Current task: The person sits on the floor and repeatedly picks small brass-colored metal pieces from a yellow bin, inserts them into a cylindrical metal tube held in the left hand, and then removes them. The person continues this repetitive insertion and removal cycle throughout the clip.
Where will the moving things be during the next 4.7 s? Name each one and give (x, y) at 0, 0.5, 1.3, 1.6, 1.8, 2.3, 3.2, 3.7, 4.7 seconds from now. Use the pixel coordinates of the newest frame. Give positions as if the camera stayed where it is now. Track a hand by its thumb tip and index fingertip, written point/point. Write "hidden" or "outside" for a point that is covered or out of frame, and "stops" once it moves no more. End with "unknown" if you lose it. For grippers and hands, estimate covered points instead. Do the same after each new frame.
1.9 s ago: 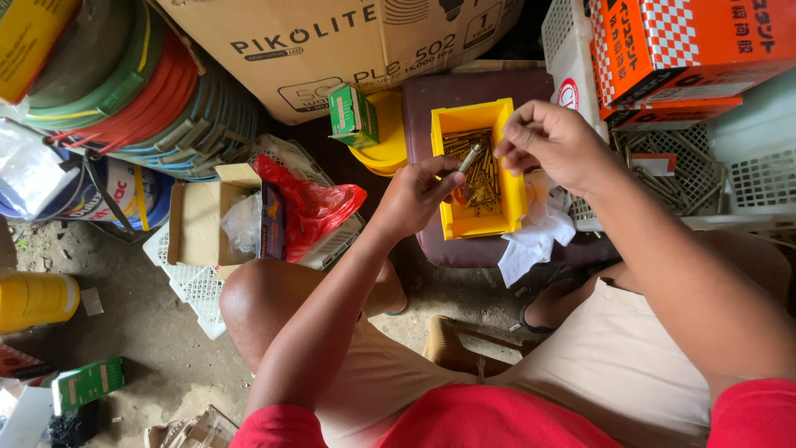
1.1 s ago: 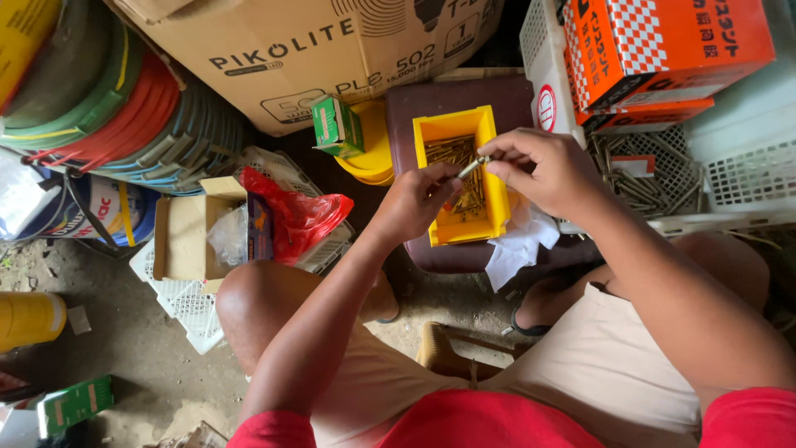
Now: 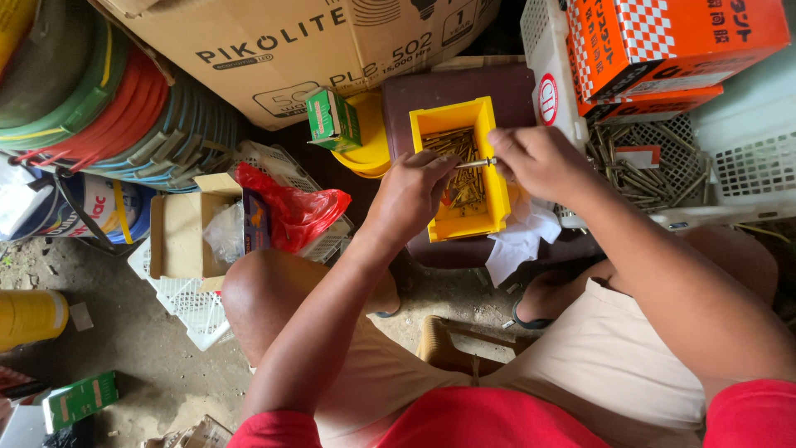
metal anchor bolt with sleeve: (474, 163) (470, 160) (469, 161) (468, 158) (467, 159) (469, 157) (466, 156) (484, 150) hidden
left hand: (449, 171)/(460, 159) (447, 167)/(457, 156) (444, 168)/(455, 156) (446, 166)/(455, 152) (444, 166)/(454, 154) (448, 164)/(455, 150) (446, 166)/(454, 152) (463, 158)/(470, 145) (446, 125)/(444, 132)
right hand: (495, 137)/(506, 173) (491, 148)/(499, 158) (489, 143)/(500, 158) (494, 162)/(495, 145) (489, 153)/(492, 150) (490, 160)/(491, 142) (487, 153)/(488, 142) (488, 157)/(491, 138) (604, 128)/(610, 115)

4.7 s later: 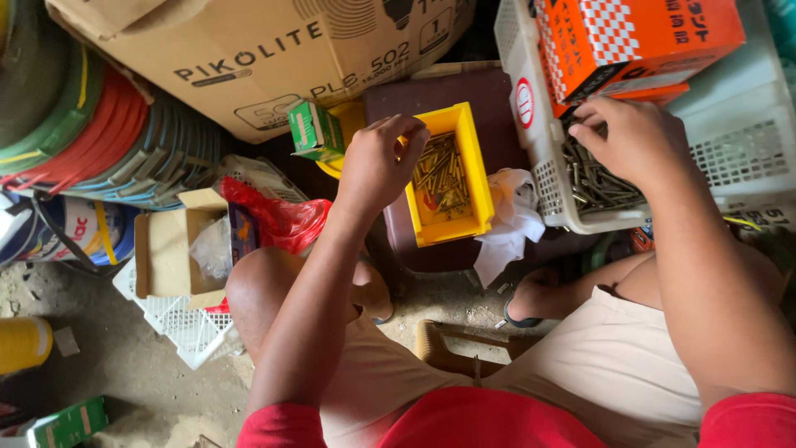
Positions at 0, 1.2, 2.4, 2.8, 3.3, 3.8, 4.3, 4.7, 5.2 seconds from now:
left hand: (424, 133)/(422, 139) (384, 146)/(383, 135) (389, 148)/(388, 136) (400, 161)/(402, 138) (405, 156)/(413, 149) (379, 140)/(382, 132) stops
right hand: (578, 128)/(583, 116) (443, 180)/(449, 192) (434, 150)/(440, 151) (437, 135)/(445, 132) (428, 137)/(427, 133) (437, 153)/(437, 154) (437, 165)/(439, 175) (447, 176)/(453, 189) (443, 160)/(452, 173)

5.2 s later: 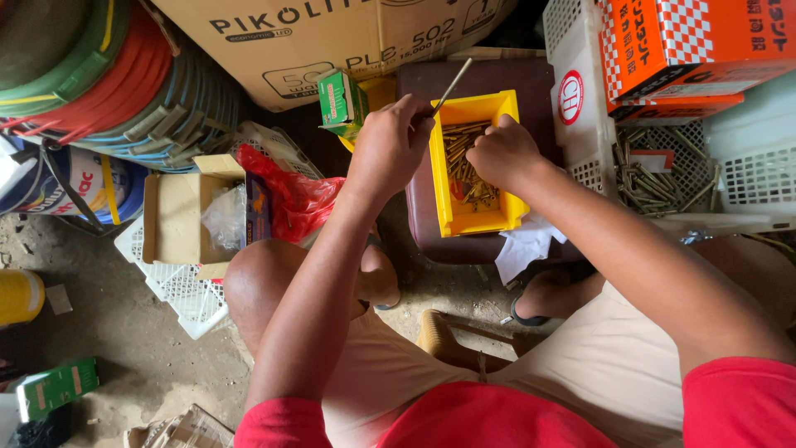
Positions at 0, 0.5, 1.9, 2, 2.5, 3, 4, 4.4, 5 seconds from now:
metal anchor bolt rod: (451, 86) (440, 79) (447, 80) (449, 79) (449, 82) (445, 82) (481, 118) (487, 124) (493, 140)
short metal sleeve tube: hidden hidden hidden hidden hidden hidden (521, 118) (522, 126) (535, 111)
left hand: (430, 121)/(430, 111) (418, 118)/(419, 108) (420, 117)/(424, 109) (421, 117)/(425, 109) (423, 119)/(426, 110) (418, 119)/(422, 110) (448, 142)/(456, 132) (455, 148)/(463, 136) (466, 158)/(474, 151)
right hand: (481, 148)/(487, 164) (483, 146)/(486, 157) (471, 173)/(474, 174) (473, 161)/(466, 157) (469, 165)/(468, 165) (475, 137)/(475, 141) (530, 129)/(515, 120) (537, 133)/(511, 99) (537, 114)/(541, 97)

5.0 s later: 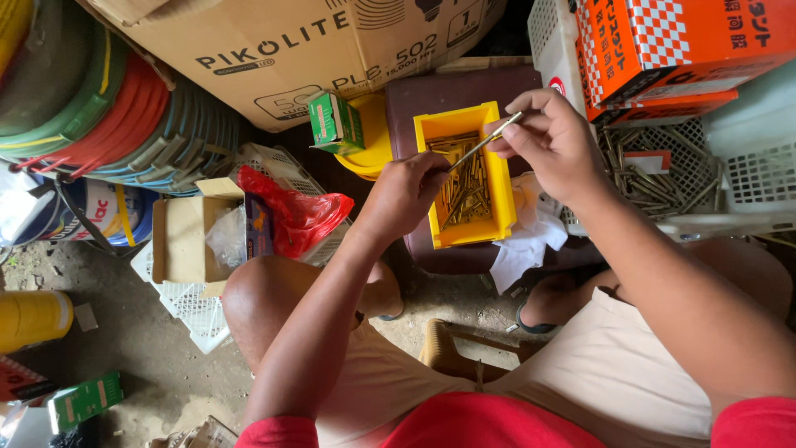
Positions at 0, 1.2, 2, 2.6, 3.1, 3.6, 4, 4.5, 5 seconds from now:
metal anchor bolt rod: (468, 154) (461, 159) (429, 139) (426, 134) (449, 148) (446, 153) (448, 156) (422, 133) (421, 132)
left hand: (442, 174)/(450, 166) (456, 171)/(464, 163) (419, 157)/(429, 151) (416, 154)/(429, 150) (438, 167)/(446, 169) (441, 169)/(449, 163) (442, 171)/(447, 164) (417, 153)/(422, 149) (415, 152)/(419, 149)
right hand: (507, 128)/(511, 110) (476, 143)/(461, 139) (475, 192)/(464, 178) (451, 158)/(447, 143) (471, 125)/(473, 112) (455, 155)/(457, 131) (461, 138)/(462, 134) (446, 183)/(452, 192) (464, 196)/(456, 182)

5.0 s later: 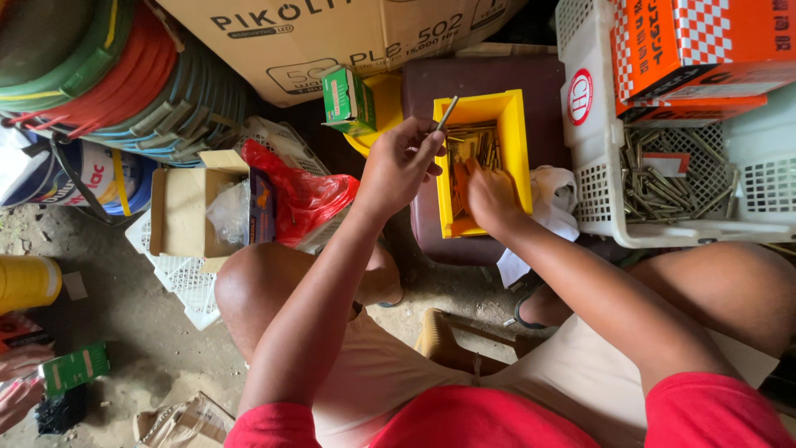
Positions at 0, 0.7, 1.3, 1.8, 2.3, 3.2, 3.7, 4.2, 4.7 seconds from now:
metal anchor bolt rod: (446, 115) (461, 125) (467, 135) (453, 122) (454, 119) (452, 122) (452, 124) (470, 156) (481, 165)
left hand: (440, 135)/(443, 133) (451, 143)/(456, 146) (463, 154)/(466, 137) (447, 140)/(449, 131) (447, 135)/(449, 129) (446, 137)/(448, 130) (445, 139)/(447, 133) (454, 164)/(461, 152) (463, 171)/(473, 161)
right hand: (478, 186)/(471, 171) (505, 93)/(505, 82) (474, 138)/(480, 99) (478, 140)/(471, 135) (476, 157)/(475, 162) (476, 163)/(478, 170) (481, 163)/(475, 169) (504, 153)/(499, 142) (504, 161)/(494, 152)

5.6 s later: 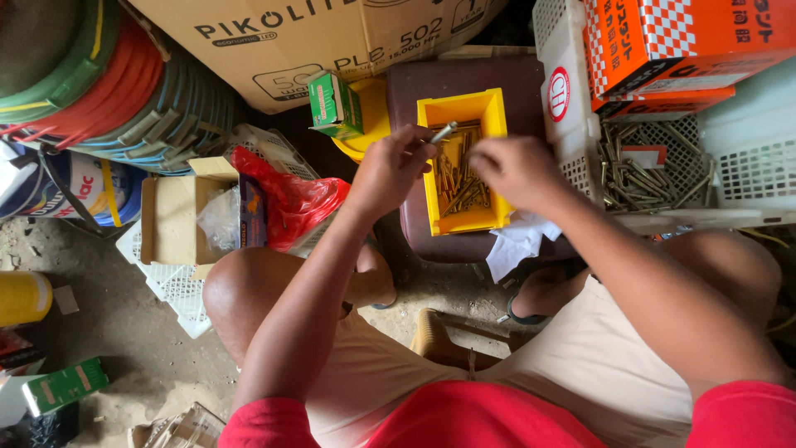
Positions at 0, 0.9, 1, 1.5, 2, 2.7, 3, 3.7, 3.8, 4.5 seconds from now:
metal anchor bolt rod: (442, 133) (442, 132) (443, 134) (444, 134) (442, 135) (450, 141) (458, 150) (460, 148) (461, 147) (469, 155)
left hand: (429, 152)/(437, 138) (432, 150)/(435, 137) (432, 150)/(435, 137) (430, 152)/(435, 138) (430, 152)/(435, 139) (434, 154)/(440, 140) (441, 157)/(448, 147) (442, 157)/(440, 152) (443, 157)/(444, 153) (450, 168)/(450, 162)
right hand: (472, 160)/(470, 159) (468, 210)/(474, 225) (468, 213)/(475, 228) (464, 207)/(471, 221) (463, 206)/(470, 222) (484, 133)/(476, 124) (482, 147)/(476, 133) (481, 147)/(479, 136) (483, 146)/(481, 135) (489, 147)/(489, 148)

